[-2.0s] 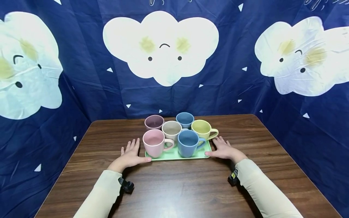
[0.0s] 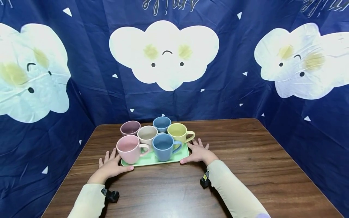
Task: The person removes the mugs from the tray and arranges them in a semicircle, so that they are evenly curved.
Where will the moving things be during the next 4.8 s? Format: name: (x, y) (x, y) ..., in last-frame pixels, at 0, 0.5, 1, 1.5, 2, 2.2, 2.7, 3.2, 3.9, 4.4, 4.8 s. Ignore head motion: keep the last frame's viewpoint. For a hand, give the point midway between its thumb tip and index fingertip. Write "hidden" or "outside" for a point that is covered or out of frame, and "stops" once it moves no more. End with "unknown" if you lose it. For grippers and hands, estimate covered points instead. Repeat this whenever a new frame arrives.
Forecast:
yellow mug: (178, 134) (172, 134) (172, 135) (172, 135) (172, 134) (172, 134) (175, 131) (183, 129) (193, 128) (195, 132) (196, 133)

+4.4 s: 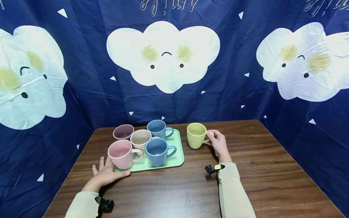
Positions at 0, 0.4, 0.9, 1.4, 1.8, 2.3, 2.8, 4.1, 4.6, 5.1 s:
blue mug: (156, 152) (156, 152) (156, 152) (156, 152) (156, 152) (156, 152) (156, 151) (158, 150) (161, 141) (168, 132)
right hand: (202, 133) (203, 135) (204, 137) (198, 122) (180, 126) (166, 139) (163, 146) (165, 147) (168, 139) (175, 130)

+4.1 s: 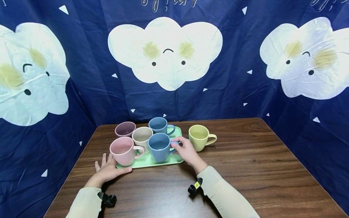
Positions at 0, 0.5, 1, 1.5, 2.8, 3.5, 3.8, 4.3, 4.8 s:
blue mug: (159, 147) (162, 139) (169, 129) (179, 122) (206, 114) (213, 114) (213, 116) (211, 121) (210, 124)
right hand: (166, 145) (170, 137) (177, 128) (187, 120) (214, 113) (221, 113) (220, 116) (218, 121) (216, 125)

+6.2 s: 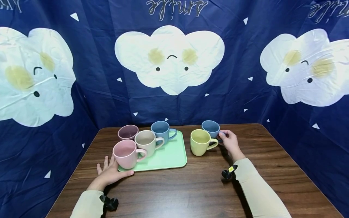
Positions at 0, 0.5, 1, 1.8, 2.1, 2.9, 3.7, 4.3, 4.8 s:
blue mug: (160, 132) (160, 132) (160, 132) (160, 132) (160, 132) (160, 132) (160, 132) (162, 130) (163, 125)
right hand: (215, 133) (220, 124) (208, 110) (176, 111) (171, 115) (166, 128) (166, 131) (167, 130) (169, 123)

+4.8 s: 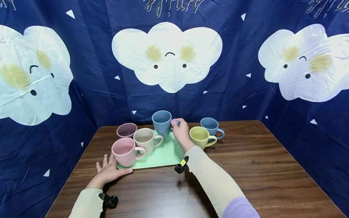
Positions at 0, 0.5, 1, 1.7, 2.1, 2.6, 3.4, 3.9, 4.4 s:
blue mug: (162, 123) (168, 117) (176, 113) (190, 106) (198, 105) (206, 104) (219, 106) (224, 109) (225, 114)
right hand: (168, 121) (174, 115) (182, 112) (195, 106) (204, 105) (213, 104) (227, 106) (231, 110) (233, 115)

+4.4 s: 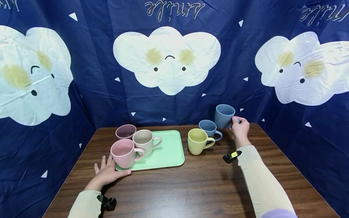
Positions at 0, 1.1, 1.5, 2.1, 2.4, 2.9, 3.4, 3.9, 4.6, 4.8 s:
blue mug: (224, 116) (224, 125) (224, 128) stops
right hand: (230, 118) (229, 127) (229, 130) (228, 132) (228, 132) (233, 124) (216, 113) (196, 112) (168, 120) (163, 124)

